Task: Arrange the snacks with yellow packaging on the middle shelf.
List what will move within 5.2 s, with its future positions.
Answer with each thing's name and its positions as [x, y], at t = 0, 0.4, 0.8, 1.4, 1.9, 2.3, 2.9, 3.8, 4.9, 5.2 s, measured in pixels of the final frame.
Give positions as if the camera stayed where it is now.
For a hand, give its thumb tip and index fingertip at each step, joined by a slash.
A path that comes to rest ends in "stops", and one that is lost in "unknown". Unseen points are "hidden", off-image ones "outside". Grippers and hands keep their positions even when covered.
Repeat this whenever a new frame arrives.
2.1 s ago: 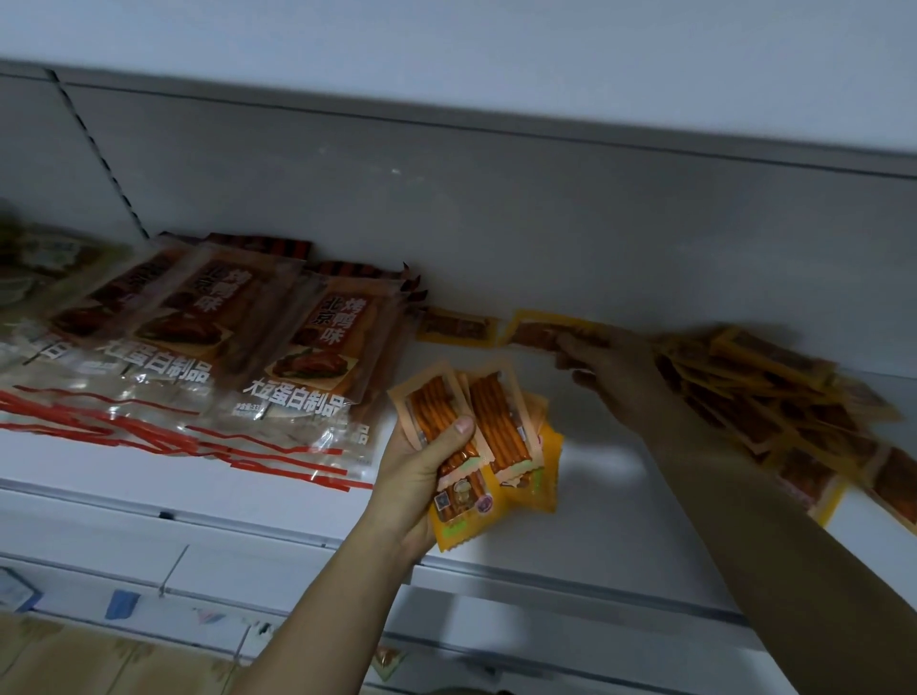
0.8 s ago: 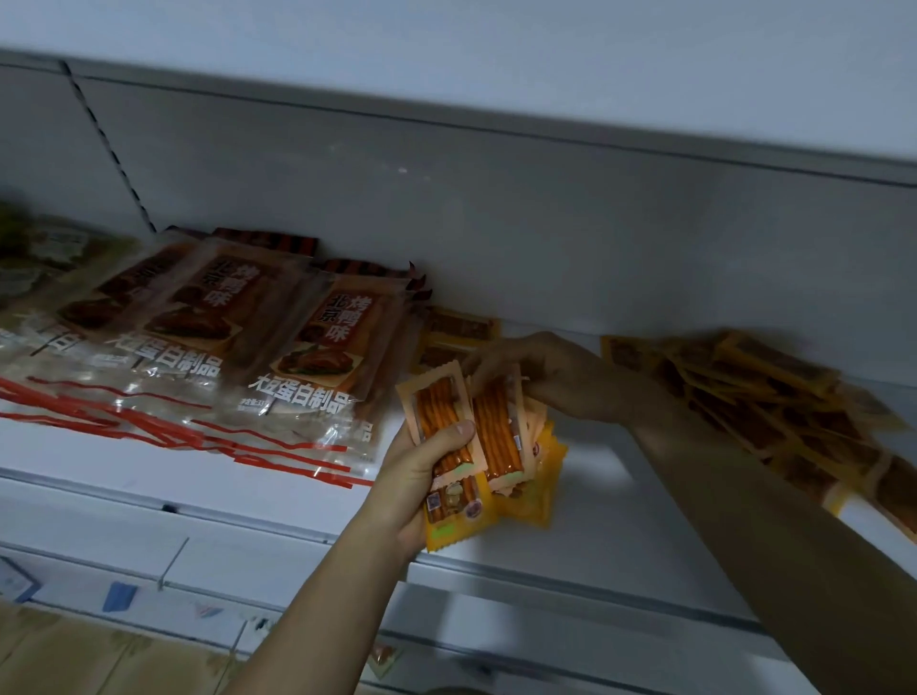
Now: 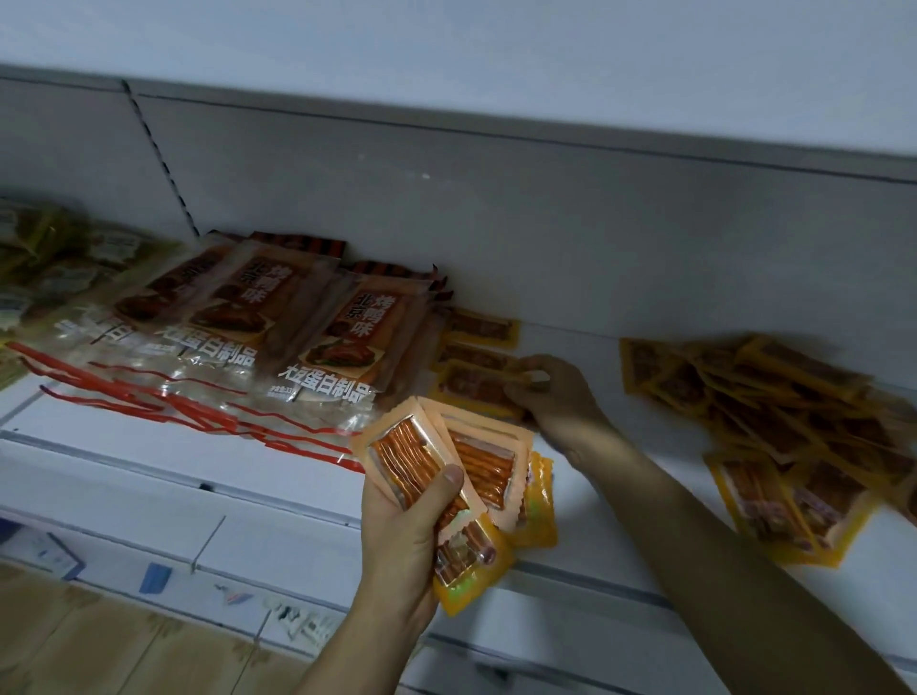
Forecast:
bunch of yellow snack packets: [453, 490] [440, 501] [450, 502] [494, 477] [448, 455] [451, 438] [442, 411] [237, 369] [276, 377] [287, 373]
yellow snack packet: [480, 388] [461, 397] [452, 397] [452, 397] [452, 397] [452, 397] [452, 397] [452, 397] [458, 396] [458, 393]
yellow snack packet: hidden hidden hidden hidden hidden [513, 372] [575, 395] [440, 440] [446, 450] [446, 450]
left hand: [461, 474]/[435, 440] [449, 484]/[420, 454] [457, 484]/[431, 456] [510, 453]/[482, 422] [457, 430]/[455, 398] [457, 410]/[465, 379] [445, 395]/[444, 367] [233, 349]/[221, 315] [272, 362]/[264, 328] [283, 359]/[272, 329]
right hand: [510, 385]/[510, 372] [465, 374]/[480, 358] [501, 410]/[478, 398] [555, 446]/[537, 452] [509, 426]/[493, 429] [556, 356]/[540, 349] [620, 367]/[618, 369] [462, 440]/[473, 444] [482, 387]/[493, 372] [470, 407]/[469, 386]

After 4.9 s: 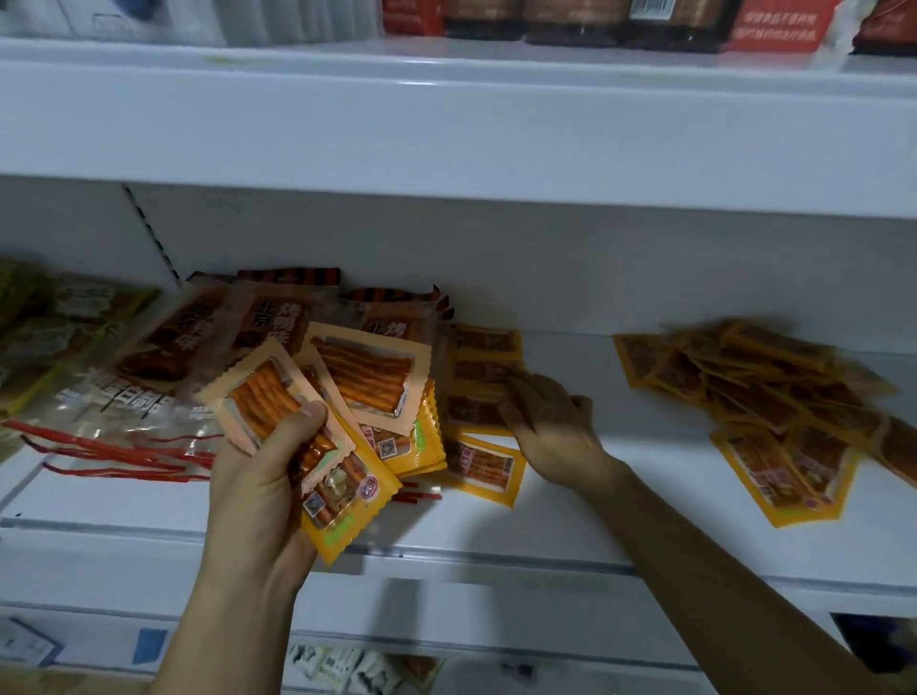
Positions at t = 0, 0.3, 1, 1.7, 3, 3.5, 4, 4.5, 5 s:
bunch of yellow snack packets: [332, 424] [341, 419] [362, 443] [504, 477] [525, 469] [538, 446] [549, 443] [572, 419] [525, 419]
yellow snack packet: [480, 467] [480, 467] [484, 455] hidden hidden [548, 431] stops
yellow snack packet: hidden hidden hidden [570, 379] [557, 343] stops
yellow snack packet: hidden hidden hidden hidden hidden [598, 420] [638, 407] [584, 351] [584, 388]
left hand: [328, 410]/[312, 377] [335, 405]/[320, 377] [357, 425]/[333, 392] [505, 453]/[491, 424] [532, 444]/[507, 417] [547, 417]/[531, 393] [559, 425]/[540, 400] [620, 423]/[595, 394] [554, 415]/[539, 381]
right hand: [505, 401]/[507, 384] [499, 423]/[491, 401] [497, 469]/[491, 471] [601, 386]/[604, 374] [581, 356]/[567, 340] [603, 417]/[604, 395] [633, 396]/[637, 383] [623, 361]/[644, 347] [601, 378]/[616, 371]

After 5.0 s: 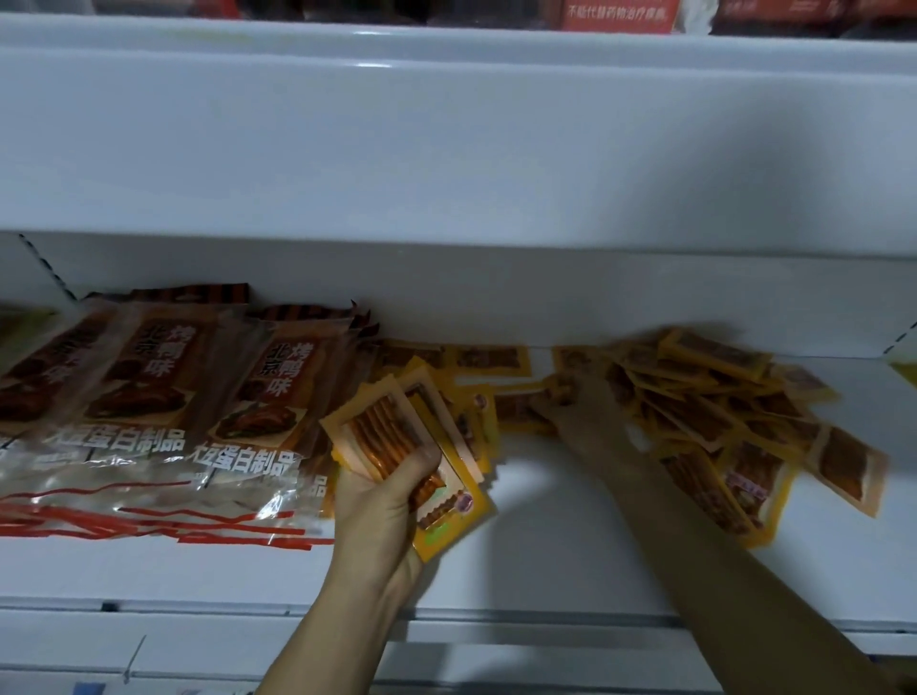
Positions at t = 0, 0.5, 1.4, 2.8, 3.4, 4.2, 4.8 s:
bunch of yellow snack packets: [413, 456] [432, 482] [406, 517] [433, 516] [385, 564] outside [374, 576]
yellow snack packet: [513, 407] [491, 396] stops
yellow snack packet: hidden hidden [507, 442] hidden [486, 439] stops
yellow snack packet: hidden hidden hidden [480, 433] [504, 495] stops
left hand: [447, 450]/[428, 412] [459, 483]/[436, 443] [435, 521]/[419, 475] [457, 538]/[436, 480] [407, 585]/[386, 520] outside/[291, 649] [403, 619]/[387, 530]
right hand: [528, 396]/[543, 389] [504, 388]/[539, 371] [541, 440]/[547, 436] [501, 440]/[515, 449] [536, 484]/[555, 449] [442, 566]/[407, 546] [447, 461]/[438, 456]

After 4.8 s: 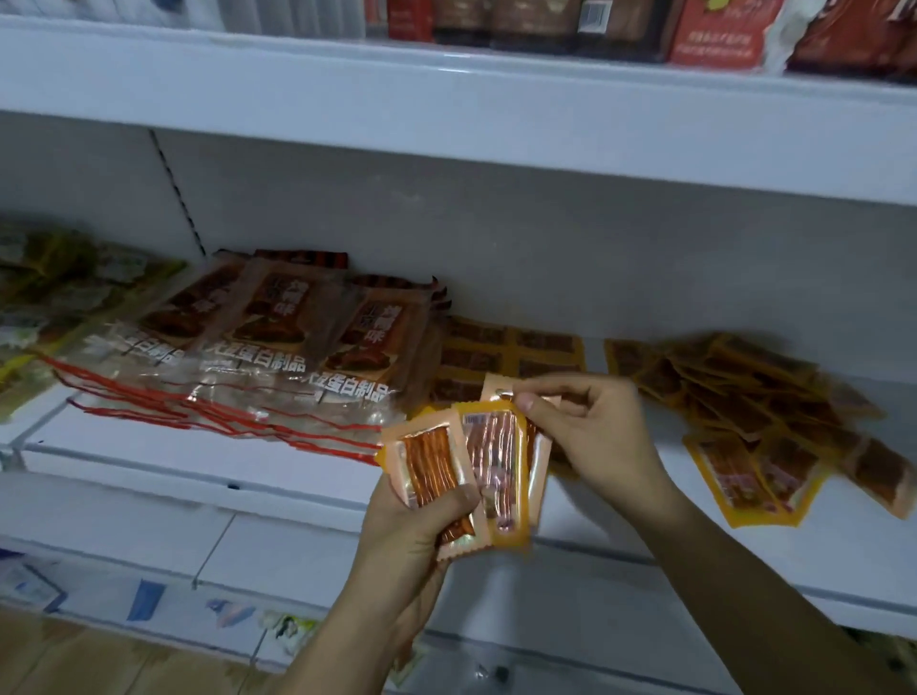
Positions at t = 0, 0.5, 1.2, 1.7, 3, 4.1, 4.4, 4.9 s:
bunch of yellow snack packets: [458, 476] [501, 435] [461, 421] [453, 442] [502, 445] [461, 426] [470, 429] [477, 430]
yellow snack packet: [523, 437] [551, 401] [509, 324] [479, 332] stops
yellow snack packet: hidden hidden hidden hidden hidden [582, 366] [559, 369] [551, 370]
left hand: [484, 505]/[468, 447] [537, 438]/[517, 411] [482, 420]/[465, 395] [474, 440]/[454, 418] [514, 441]/[512, 414] [477, 425]/[464, 398] [484, 431]/[475, 403] [486, 429]/[481, 410]
right hand: [523, 398]/[517, 392] [534, 361]/[541, 355] [531, 324]/[533, 331] [500, 325]/[524, 339] [589, 345]/[580, 329] [607, 375]/[609, 371] [581, 364]/[597, 354] [588, 377]/[594, 373]

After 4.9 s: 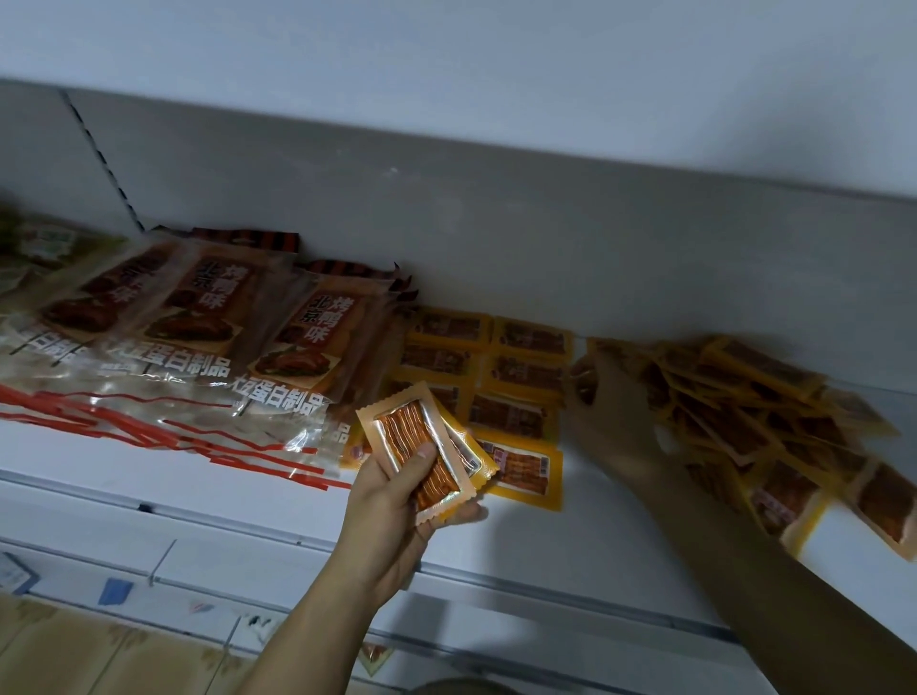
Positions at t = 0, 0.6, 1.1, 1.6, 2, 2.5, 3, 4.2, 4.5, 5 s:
bunch of yellow snack packets: [424, 450] [440, 446] [406, 447] [402, 444] hidden hidden hidden hidden hidden hidden
yellow snack packet: hidden [493, 459] [472, 342] [438, 360] stops
yellow snack packet: hidden hidden hidden hidden [453, 438] [429, 394] stops
handful of yellow snack packets: hidden hidden hidden hidden hidden hidden hidden [712, 371] [726, 375] [736, 366]
pile of yellow snack packets: [745, 401] [745, 401] [745, 401] [745, 401] [745, 401] [745, 401] [745, 401] [816, 415] [817, 422] [836, 426]
left hand: [433, 450]/[433, 424] [450, 441]/[454, 440] [400, 438]/[414, 420] [399, 445]/[412, 425] [421, 447]/[450, 420] [420, 508]/[436, 507] [427, 530]/[448, 523] [776, 335]/[652, 331] [778, 366]/[678, 349] [755, 353]/[720, 342]
right hand: [563, 383]/[569, 379] [472, 406]/[457, 370] [494, 340]/[509, 323] [459, 334]/[484, 328] [490, 365]/[480, 421] [453, 383]/[467, 386] [513, 428]/[525, 441] [804, 411]/[803, 388] [803, 408]/[805, 383] [834, 400]/[832, 375]

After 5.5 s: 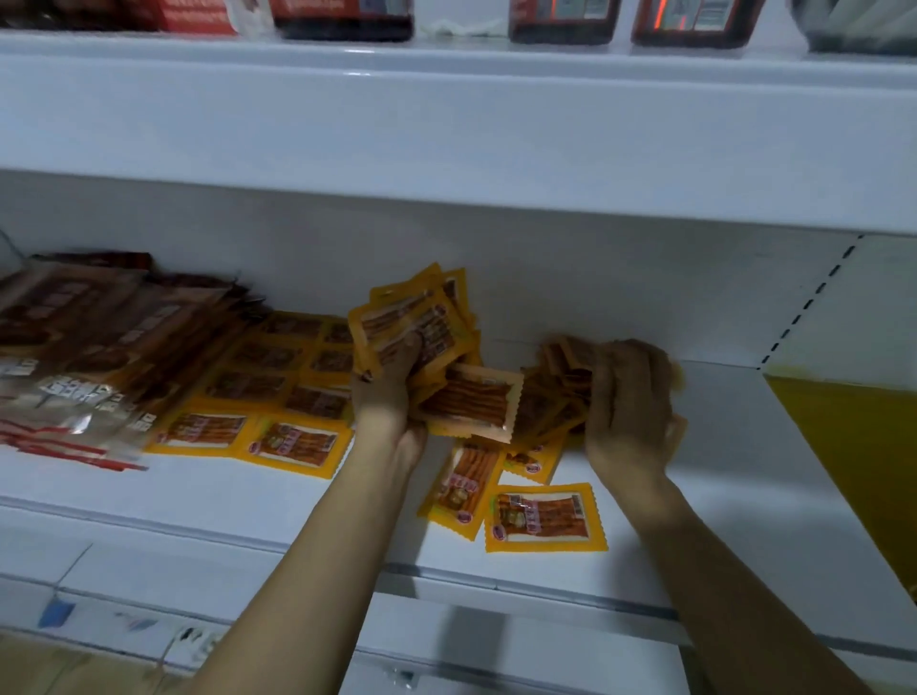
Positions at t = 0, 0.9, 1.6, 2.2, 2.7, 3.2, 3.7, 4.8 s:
handful of yellow snack packets: [427, 344] [253, 332] [145, 323] [196, 390] [223, 381] [216, 385] [178, 387] [58, 468]
yellow snack packet: [473, 401] [287, 386] [302, 390] hidden hidden hidden hidden [309, 394]
yellow snack packet: hidden hidden hidden [205, 413] [220, 444] [247, 423] [264, 419] [306, 449]
pile of yellow snack packets: [580, 390] [554, 396] stops
left hand: [422, 341]/[414, 331] [255, 335]/[297, 323] [145, 327]/[176, 310] [190, 399]/[222, 382] [211, 389]/[251, 383] [210, 398]/[244, 379] [193, 392]/[214, 368] [70, 470]/[74, 437]
right hand: [607, 363]/[601, 352] [307, 361]/[301, 352] [337, 404]/[311, 395] [200, 401]/[251, 356] [253, 404]/[230, 394] [265, 392]/[239, 342] [272, 395]/[263, 354] [330, 434]/[339, 422]

